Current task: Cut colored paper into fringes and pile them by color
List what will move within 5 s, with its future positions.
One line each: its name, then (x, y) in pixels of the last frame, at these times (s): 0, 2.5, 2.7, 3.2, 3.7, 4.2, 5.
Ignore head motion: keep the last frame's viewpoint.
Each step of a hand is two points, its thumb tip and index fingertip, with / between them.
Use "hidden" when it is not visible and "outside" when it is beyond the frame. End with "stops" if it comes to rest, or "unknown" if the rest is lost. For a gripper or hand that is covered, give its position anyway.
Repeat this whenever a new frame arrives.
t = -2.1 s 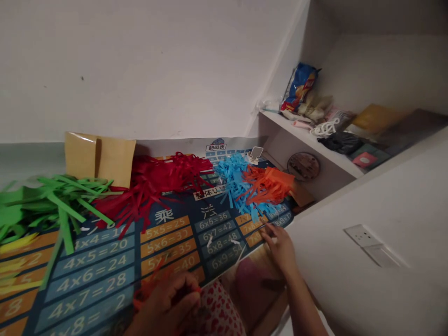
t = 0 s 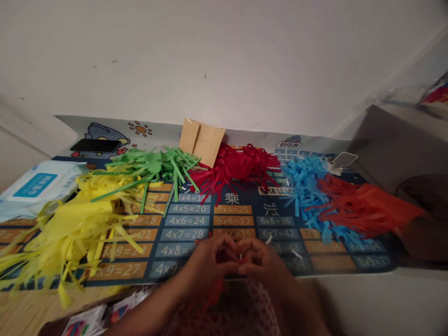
blue fringed paper sheet: hidden (253, 179) (227, 203) (218, 222) (222, 224) (231, 224) (232, 225)
left hand: (241, 268)/(235, 254) (231, 225)/(236, 209) (210, 213)/(223, 197) (218, 240)/(228, 230) (207, 239)/(218, 228) (226, 245)/(232, 236) (217, 229)/(218, 235)
right hand: (239, 270)/(237, 253) (255, 190)/(255, 192) (232, 220)/(226, 223) (237, 243)/(227, 241) (226, 233)/(223, 214) (249, 256)/(236, 235) (250, 228)/(247, 233)

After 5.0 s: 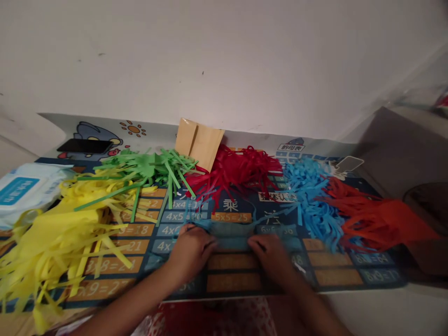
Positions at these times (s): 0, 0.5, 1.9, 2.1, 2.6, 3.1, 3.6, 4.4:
blue fringed paper sheet: (231, 236) (230, 234) (232, 224) stops
left hand: (215, 241)/(215, 247) (216, 225)/(213, 227) (218, 223)/(217, 230) (218, 220)/(215, 228) (216, 225)/(224, 226) (222, 228)/(227, 226) (222, 226)/(225, 226) (219, 223)/(227, 224)
right hand: (250, 239)/(246, 244) (245, 230)/(248, 235) (247, 225)/(249, 228) (246, 226)/(250, 227) (249, 228)/(248, 226) (248, 231)/(245, 225) (242, 224)/(242, 227) (244, 224)/(245, 225)

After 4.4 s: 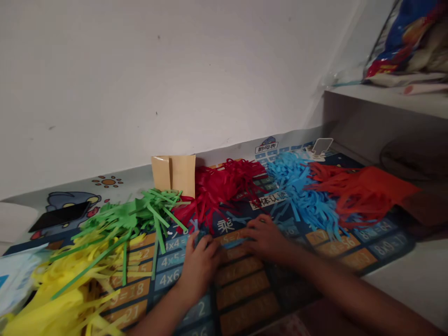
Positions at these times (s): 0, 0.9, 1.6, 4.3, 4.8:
blue fringed paper sheet: (232, 244) (227, 237) (230, 243) (219, 276) (222, 281)
left hand: (218, 250)/(226, 248) (224, 247)/(227, 245) (214, 245)/(216, 247) (215, 263)/(222, 269) (223, 266)/(228, 273)
right hand: (243, 241)/(244, 242) (232, 240)/(233, 240) (244, 238)/(246, 237) (273, 180)/(271, 179) (288, 211)/(294, 213)

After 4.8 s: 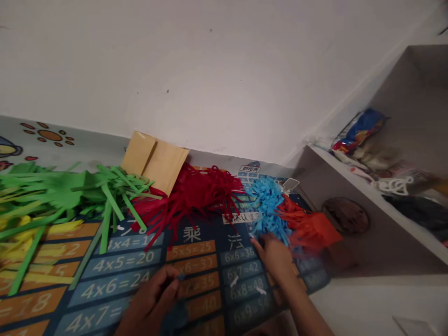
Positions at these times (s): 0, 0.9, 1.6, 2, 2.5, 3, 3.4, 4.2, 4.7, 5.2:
blue fringed paper sheet: (175, 303) (197, 316) (196, 299) (184, 311) (174, 318) (179, 329) outside (184, 323) (188, 322) (192, 321)
small clear plastic bag: hidden (254, 242) (318, 275) (309, 263) stops
left hand: (182, 284)/(184, 293) (216, 279)/(222, 280) (202, 272)/(203, 274) (192, 279)/(186, 284) (183, 288)/(180, 298) (192, 298)/(189, 310) (197, 301)/(196, 312) (194, 298)/(192, 307) (201, 294)/(198, 307) (200, 306)/(203, 313)
right hand: (255, 235)/(259, 238) (257, 248)/(259, 244) (321, 296)/(318, 288) (269, 253)/(264, 251) (246, 247)/(242, 248) (245, 247)/(242, 248) (247, 247)/(243, 247) (255, 258)/(251, 259) (254, 256)/(254, 263) (215, 302)/(208, 306)

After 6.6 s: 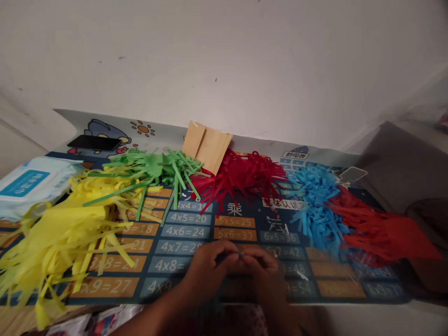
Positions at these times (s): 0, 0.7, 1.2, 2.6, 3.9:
blue fringed paper sheet: (237, 258) (237, 268) (235, 256) (202, 292) (235, 291)
left hand: (236, 255)/(239, 258) (237, 258)/(240, 260) (240, 265)/(242, 262) (223, 271)/(220, 271) (242, 285)/(245, 283)
right hand: (245, 255)/(242, 257) (242, 261)/(243, 258) (241, 265)/(242, 264) (261, 324)/(258, 331) (412, 257)/(397, 257)

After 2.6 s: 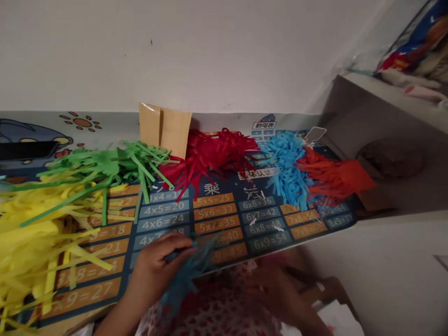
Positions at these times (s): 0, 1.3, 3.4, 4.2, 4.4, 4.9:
white string: hidden (263, 238) (290, 230) stops
blue fringed paper sheet: (186, 271) (219, 258) (291, 191) stops
red fringed paper sheet: hidden hidden (203, 160) (204, 158) (203, 156) (170, 195)
left hand: (200, 247)/(199, 248) (221, 253)/(225, 251) (218, 282)/(215, 291) (196, 154)/(203, 143) (176, 155)/(186, 151) (128, 233)/(150, 226)
right hand: (246, 277)/(243, 283) (348, 190)/(339, 193) unknown

